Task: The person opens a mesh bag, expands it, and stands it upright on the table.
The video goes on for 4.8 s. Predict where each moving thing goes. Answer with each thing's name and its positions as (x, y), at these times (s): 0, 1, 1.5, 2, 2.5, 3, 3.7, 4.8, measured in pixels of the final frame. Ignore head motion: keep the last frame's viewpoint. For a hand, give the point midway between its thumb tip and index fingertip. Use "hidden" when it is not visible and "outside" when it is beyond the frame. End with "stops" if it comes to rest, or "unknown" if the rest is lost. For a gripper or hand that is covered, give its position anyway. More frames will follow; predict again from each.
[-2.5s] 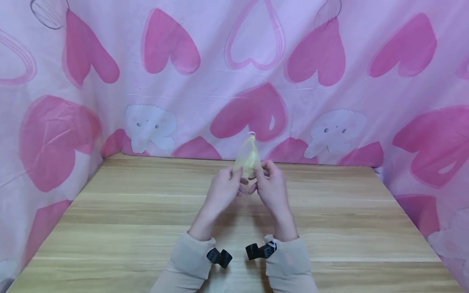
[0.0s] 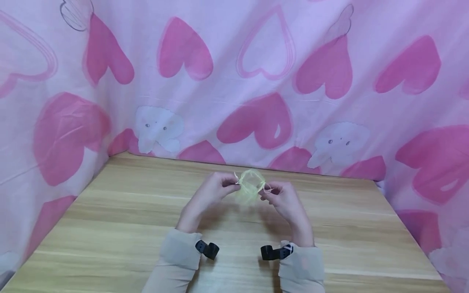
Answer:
yellow mesh drawstring bag: (249, 187) (241, 200) (242, 201) (242, 200) (242, 201) (242, 201) stops
left hand: (241, 189) (233, 201) (232, 201) (229, 193) (227, 191) (236, 185) (242, 187) (242, 189)
right hand: (259, 192) (251, 206) (251, 204) (250, 196) (253, 191) (253, 185) (247, 189) (245, 190)

